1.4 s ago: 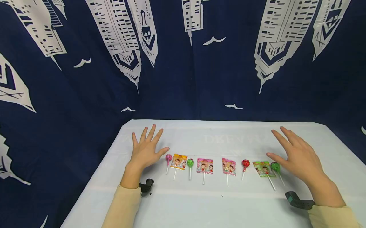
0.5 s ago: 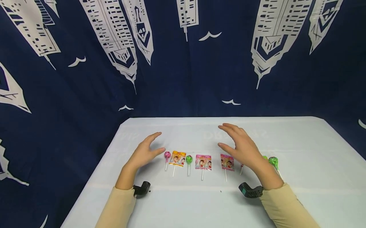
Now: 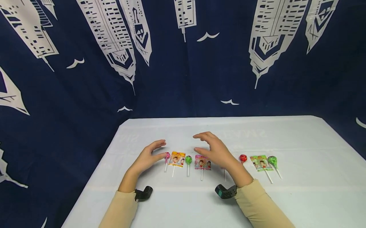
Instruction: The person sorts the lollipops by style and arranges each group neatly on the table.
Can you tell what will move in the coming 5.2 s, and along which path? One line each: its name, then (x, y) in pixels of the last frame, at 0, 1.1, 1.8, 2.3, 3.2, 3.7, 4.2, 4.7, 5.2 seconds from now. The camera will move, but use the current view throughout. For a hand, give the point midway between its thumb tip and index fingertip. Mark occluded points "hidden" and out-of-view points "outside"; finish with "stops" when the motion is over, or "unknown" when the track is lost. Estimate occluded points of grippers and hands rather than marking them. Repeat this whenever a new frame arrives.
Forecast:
pink round lollipop: (167, 158) (167, 157) (167, 157) (167, 157) (162, 140) (163, 131) (165, 131) stops
left hand: (170, 147) (172, 154) (171, 155) (171, 155) (166, 138) (166, 130) (169, 129) stops
right hand: (198, 144) (192, 158) stops

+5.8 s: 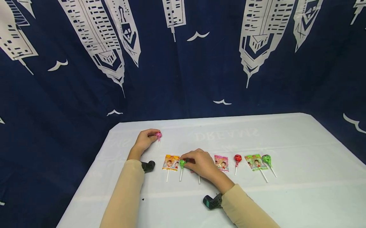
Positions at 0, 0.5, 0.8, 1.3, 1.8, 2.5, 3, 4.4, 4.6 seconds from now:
green round lollipop: (182, 165) (183, 163) (183, 153) (172, 138) (168, 137) (165, 136) stops
right hand: (186, 162) (187, 159) (187, 150) (176, 135) (172, 134) (168, 133) (168, 132) (189, 129) (201, 136)

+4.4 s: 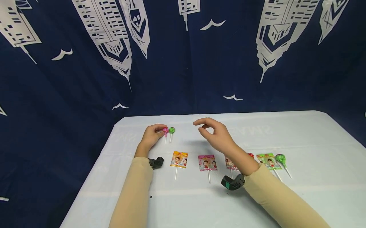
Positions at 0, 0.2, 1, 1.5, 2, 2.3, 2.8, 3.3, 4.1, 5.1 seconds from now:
red round lollipop: (250, 156) (250, 156) (250, 156) (250, 156) (249, 160) (249, 159) (250, 160) (250, 158) (224, 140) (185, 135)
right hand: (201, 126) (214, 134) (253, 147) (253, 154) (253, 155) (253, 156) (253, 156) (254, 155) (229, 137) (189, 132)

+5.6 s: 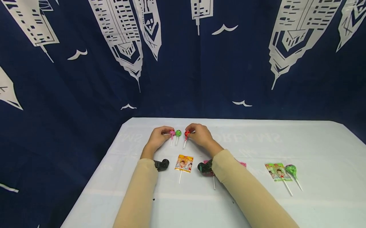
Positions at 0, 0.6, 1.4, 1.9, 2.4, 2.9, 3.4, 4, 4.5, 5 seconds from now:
right hand: (190, 133) (188, 132) (187, 131) (189, 131) (189, 129) (206, 136) (239, 145) (268, 155) (292, 157) (293, 164)

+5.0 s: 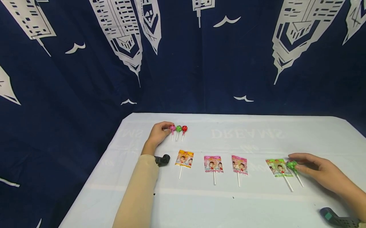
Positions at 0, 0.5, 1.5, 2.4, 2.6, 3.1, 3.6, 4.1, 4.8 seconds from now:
green round lollipop: (293, 168) (293, 168) (293, 164) (240, 139) (229, 135) (208, 130) (197, 130) (192, 131) (190, 131)
right hand: (295, 161) (293, 162) (293, 159) (241, 135) (230, 131) (211, 128) (200, 127) (196, 129) (194, 129)

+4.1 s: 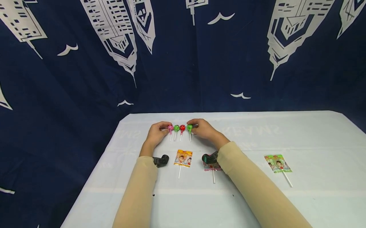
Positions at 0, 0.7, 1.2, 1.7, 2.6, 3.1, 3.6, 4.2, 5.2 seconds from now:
left hand: (174, 128) (174, 128) (174, 128) (174, 127) (171, 125) (177, 131) (187, 151) (188, 157) (186, 161)
right hand: (194, 128) (191, 128) (192, 127) (193, 127) (207, 128) (217, 138) (219, 155) (220, 160) (220, 164)

